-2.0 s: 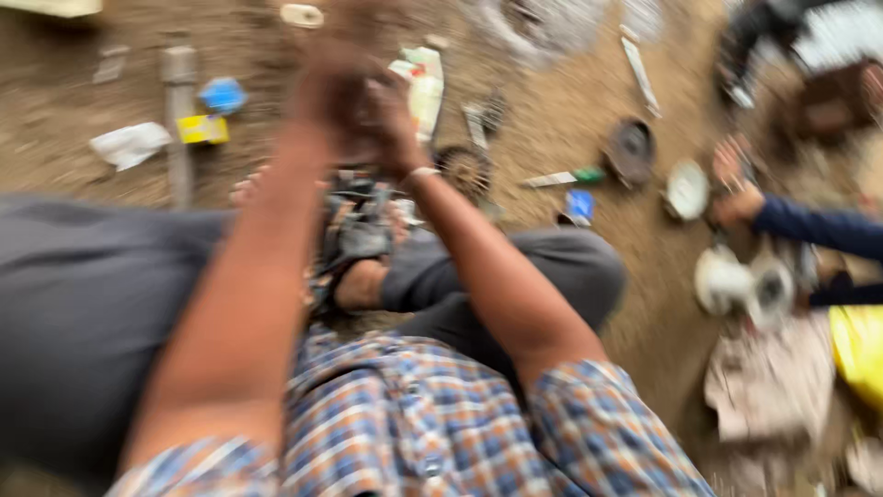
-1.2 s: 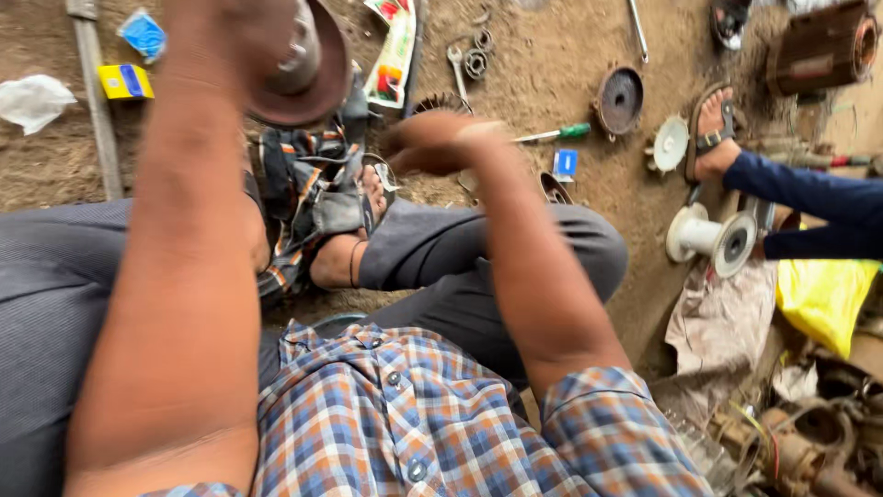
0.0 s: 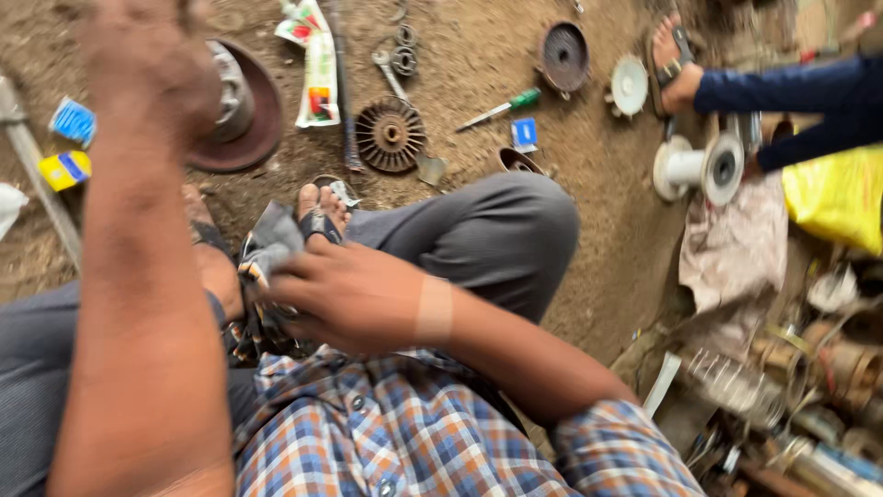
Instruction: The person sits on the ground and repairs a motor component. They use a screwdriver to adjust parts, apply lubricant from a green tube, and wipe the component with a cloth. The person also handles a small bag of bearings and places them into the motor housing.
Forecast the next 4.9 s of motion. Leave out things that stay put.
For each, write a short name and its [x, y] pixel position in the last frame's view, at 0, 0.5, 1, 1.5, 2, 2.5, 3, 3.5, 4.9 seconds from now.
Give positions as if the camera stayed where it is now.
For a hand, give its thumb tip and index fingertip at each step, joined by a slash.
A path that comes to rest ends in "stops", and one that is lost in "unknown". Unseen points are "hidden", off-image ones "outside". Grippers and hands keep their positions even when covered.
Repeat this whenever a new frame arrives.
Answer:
motor rotor with shaft and reddish end cover: [228, 99] [221, 85] [212, 67] [202, 45] [278, 3] [231, 75] [198, 93] [114, 57] [232, 88]
small black shaft seal: hidden [511, 247] hidden hidden hidden hidden outside hidden [223, 51]
small white washer ring: outside outside outside outside outside outside outside hidden [225, 28]
right hand: [308, 332]/[273, 297] [523, 239]/[519, 232] [512, 175]/[505, 165] [303, 15]/outside outside [318, 29]/outside outside outside [246, 6]/outside

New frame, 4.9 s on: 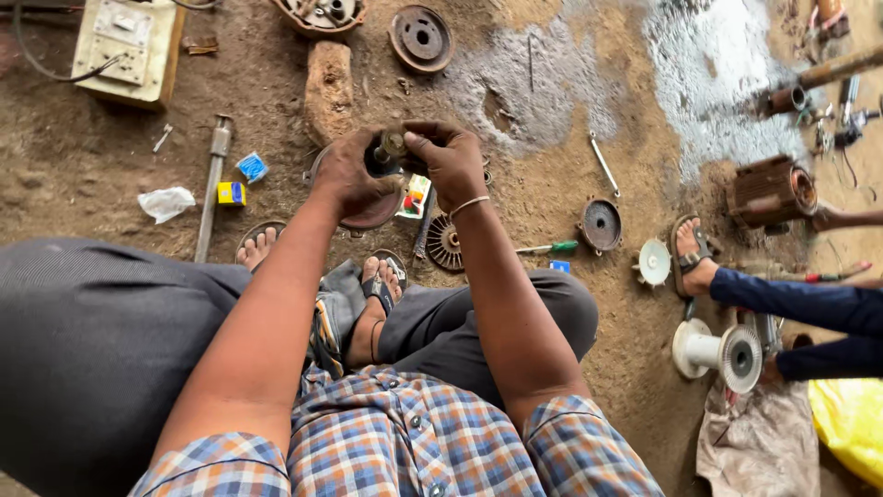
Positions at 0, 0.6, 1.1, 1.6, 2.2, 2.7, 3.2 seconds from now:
small black shaft seal: [381, 155] [372, 155] [374, 157] [383, 167] [368, 165] [361, 162] [371, 159]
left hand: [399, 185]/[384, 133] [393, 178]/[376, 128] [398, 178]/[389, 132] [371, 156]/[382, 129] [356, 153]/[361, 137] [348, 141]/[362, 127] [360, 143]/[369, 125]
right hand: [409, 135]/[406, 124] [386, 164]/[383, 125] [383, 167]/[383, 131] [385, 174]/[381, 139] [378, 136]/[373, 128] [374, 135]/[372, 112] [388, 134]/[376, 114]

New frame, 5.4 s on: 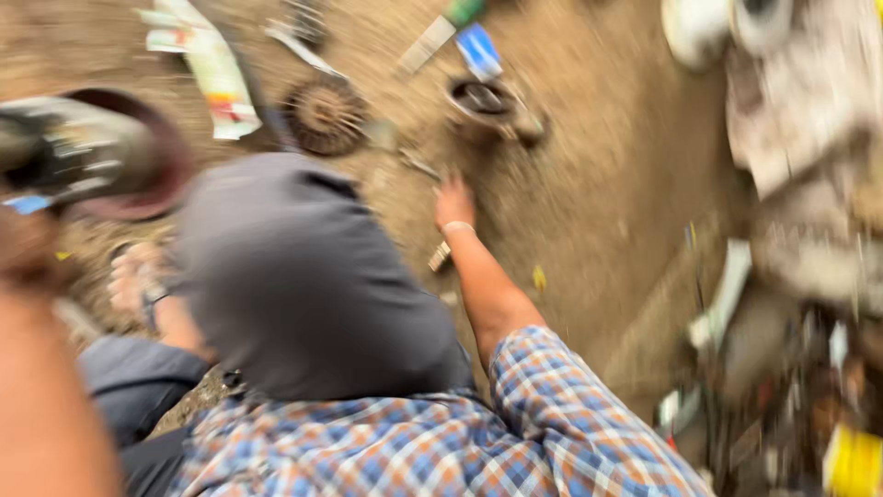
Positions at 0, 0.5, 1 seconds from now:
small black shaft seal: [19, 149] [38, 117] [46, 104]
small open-ended steel wrench: [419, 166] [316, 141] outside
left hand: outside/[19, 126] outside/[6, 76] outside
right hand: [438, 189]/[444, 163] [448, 116]/[443, 113] [71, 112]/[97, 96]

